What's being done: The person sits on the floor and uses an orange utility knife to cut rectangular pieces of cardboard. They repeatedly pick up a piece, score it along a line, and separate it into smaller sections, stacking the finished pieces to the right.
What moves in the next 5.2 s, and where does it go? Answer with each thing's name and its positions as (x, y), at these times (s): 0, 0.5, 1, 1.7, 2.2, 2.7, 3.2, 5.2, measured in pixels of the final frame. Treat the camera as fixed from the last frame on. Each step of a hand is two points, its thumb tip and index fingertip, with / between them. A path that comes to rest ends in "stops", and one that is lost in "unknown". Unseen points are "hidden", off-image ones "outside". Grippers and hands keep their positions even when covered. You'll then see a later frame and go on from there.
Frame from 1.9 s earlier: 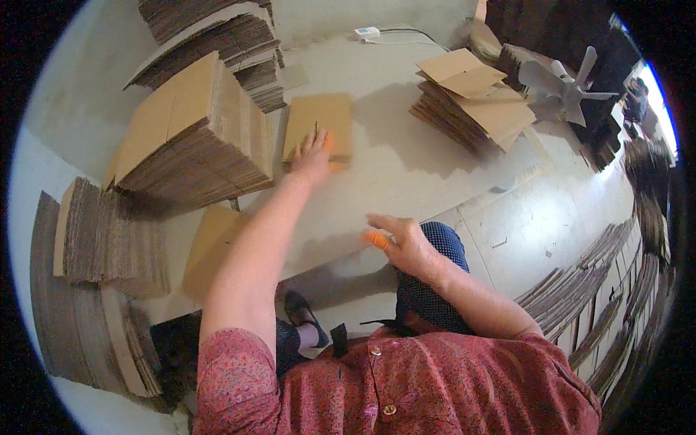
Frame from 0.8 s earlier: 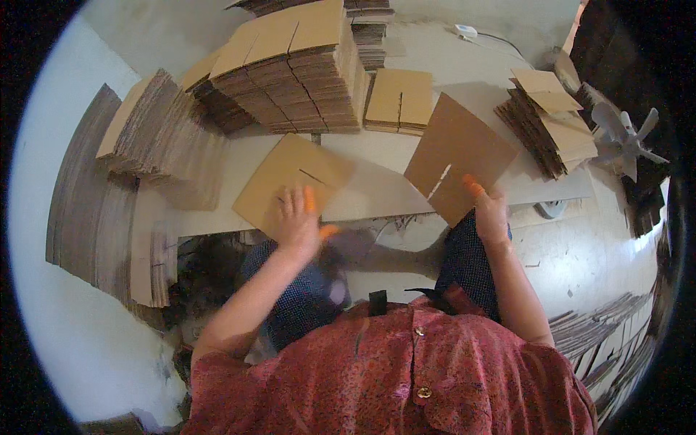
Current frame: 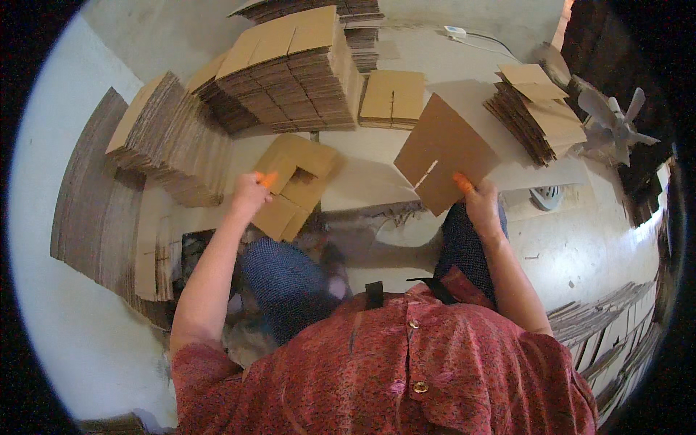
single-slot cardboard sheet: (444, 152) (448, 131) (438, 135) (409, 150) (417, 134) (427, 130) hidden (440, 114)
double-slot cardboard sheet: (291, 187) (308, 181) (397, 193) (398, 158) (403, 144) (400, 151) (406, 168) (422, 135)
single-slot cardboard sheet: (393, 96) (393, 96) (393, 96) (395, 92) (426, 91) (505, 63) (452, 80) (431, 157)
left hand: (267, 183)/(266, 185) (306, 152)/(305, 152) (390, 166)/(392, 161) (370, 163)/(371, 153) (373, 142)/(375, 132) (395, 125)/(395, 122) (407, 196)/(398, 176) (402, 195)/(419, 144)
right hand: (458, 176)/(455, 174) (460, 177)/(462, 162) (454, 171)/(453, 166) (406, 110)/(427, 95) (451, 98)/(454, 106) (515, 120)/(514, 118) (460, 153)/(463, 136) (474, 114)/(472, 104)

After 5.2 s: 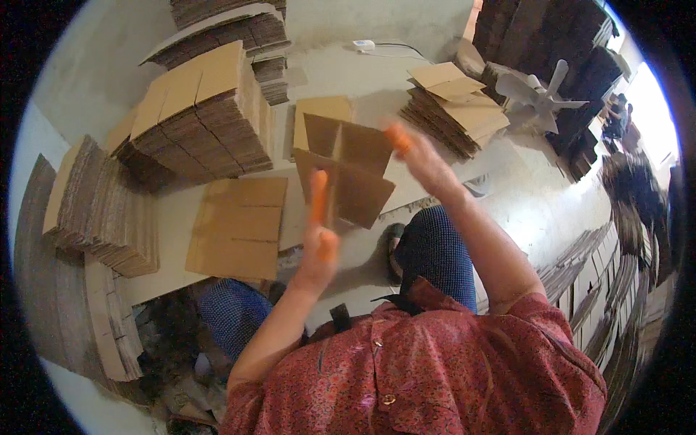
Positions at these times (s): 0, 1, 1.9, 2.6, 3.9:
single-slot cardboard sheet: (350, 142) (452, 56) (441, 77) stops
double-slot cardboard sheet: (334, 172) (465, 67) (461, 91) stops
single-slot cardboard sheet: (348, 190) (484, 89) (480, 116) stops
single-slot cardboard sheet: (323, 112) (323, 112) (326, 116) (319, 118) (365, 168)
double-slot cardboard sheet: (238, 226) (238, 226) (238, 226) (238, 226) (219, 245)
left hand: (327, 235)/(335, 176) (375, 255)/(374, 237) (345, 151)/(338, 128) (325, 140)/(328, 128) (212, 225)/(210, 228)
right hand: (386, 133)/(383, 121) (465, 93)/(458, 72) (394, 161)/(403, 142) (389, 151)/(370, 166) (386, 196)/(383, 192)

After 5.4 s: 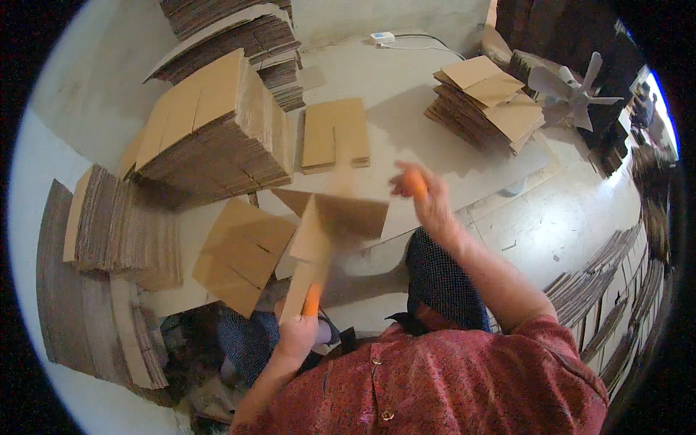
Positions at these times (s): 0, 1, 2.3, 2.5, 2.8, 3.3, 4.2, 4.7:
single-slot cardboard sheet: (339, 213) (340, 195) hidden hidden (380, 154) (397, 175) (395, 133) (481, 76)
double-slot cardboard sheet: (315, 237) (306, 228) (342, 231) (346, 233) (355, 232) (365, 200) (400, 171) (502, 93)
single-slot cardboard sheet: (335, 132) (423, 66) (390, 150) (394, 153) (359, 206) (362, 220) (423, 213) (532, 114)
left hand: (316, 289)/(313, 284) (310, 265)/(306, 250) (345, 250)/(343, 232) (344, 251)/(344, 232) (350, 251)/(348, 235) (356, 246)/(351, 231) (418, 268)/(405, 212) (327, 257)/(328, 240)
right hand: (402, 180)/(396, 166) (453, 102)/(450, 102) (430, 200)/(436, 191) (435, 201)/(439, 189) (407, 225)/(403, 221) (392, 238)/(390, 231) (437, 198)/(425, 168) (492, 116)/(486, 98)

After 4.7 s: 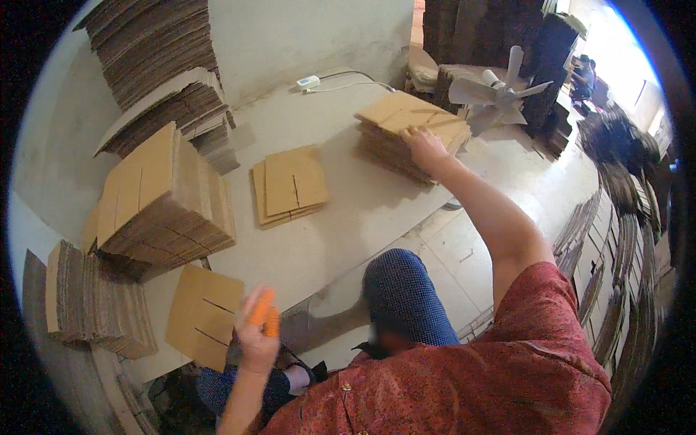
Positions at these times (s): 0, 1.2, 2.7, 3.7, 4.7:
double-slot cardboard sheet: (204, 315) (204, 315) (239, 321) (211, 309) (240, 283)
double-slot cardboard sheet: (136, 183) (131, 183) (235, 248) (289, 213) (202, 324)
left hand: (274, 309)/(271, 294) (120, 189)/(126, 187) (219, 311)/(220, 308) (249, 320)/(236, 305) (218, 361)/(220, 354)
right hand: (412, 143)/(404, 128) (292, 280)/(286, 278) (296, 293)/(289, 282) (349, 233)/(344, 220) (314, 208)/(315, 193)

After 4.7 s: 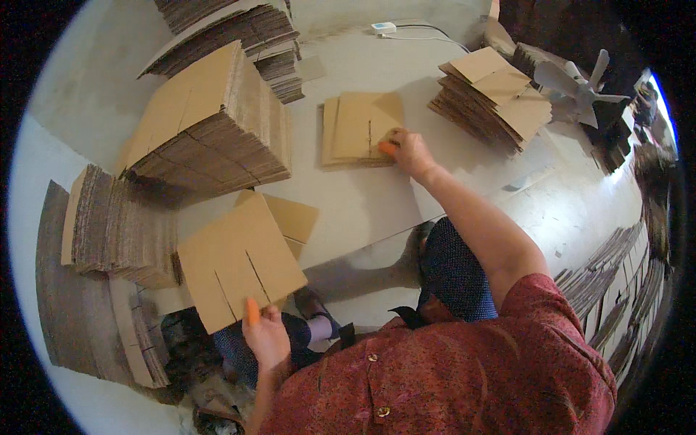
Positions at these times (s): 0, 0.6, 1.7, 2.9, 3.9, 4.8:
double-slot cardboard sheet: (239, 261) (259, 244) (259, 244) (262, 259) (335, 240) (317, 230)
single-slot cardboard sheet: (368, 125) (377, 130) (407, 137) (437, 164) (377, 200) (337, 209)
single-slot cardboard sheet: hidden hidden hidden (346, 143) (346, 143) (343, 128)
left hand: (249, 303)/(251, 295) (338, 246)/(345, 245) (325, 161)/(332, 188) (274, 262)/(264, 254) (296, 248)/(289, 234) (310, 291)/(304, 283)
right hand: (383, 152)/(386, 136) (414, 148)/(407, 152) (458, 127)/(452, 125) (442, 194)/(443, 179) (388, 226)/(394, 224) (377, 121)/(400, 111)

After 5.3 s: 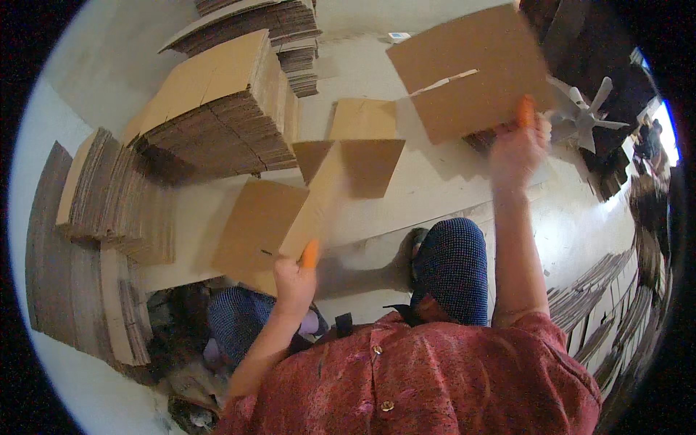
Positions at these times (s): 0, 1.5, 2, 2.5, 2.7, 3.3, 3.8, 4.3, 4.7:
double-slot cardboard sheet: (315, 207) (360, 196) (394, 186) (515, 78) (506, 104) stops
single-slot cardboard sheet: (353, 165) (388, 166) (388, 147) (498, 55) (491, 84) stops
single-slot cardboard sheet: (470, 74) (360, 215) (406, 216) (541, 104) (531, 127) (525, 130) stops
single-slot cardboard sheet: (364, 120) (364, 120) (364, 120) (364, 120) (375, 122) (356, 124) (393, 189) (387, 198) (397, 196)
left hand: (314, 244)/(311, 234) (348, 252)/(328, 205) (408, 260)/(409, 209) (360, 190)/(349, 162) (371, 169)/(364, 138) (361, 150)/(360, 145) (380, 260)/(381, 227) (312, 256)/(281, 224) (283, 244)/(279, 241)
right hand: (523, 105)/(525, 102) (443, 196)/(457, 166) (417, 200)/(410, 186) (514, 106)/(509, 84) (492, 129)/(494, 118) (454, 156)/(454, 143) (429, 176)/(416, 178) (416, 200)/(410, 201) (428, 219)/(423, 209)

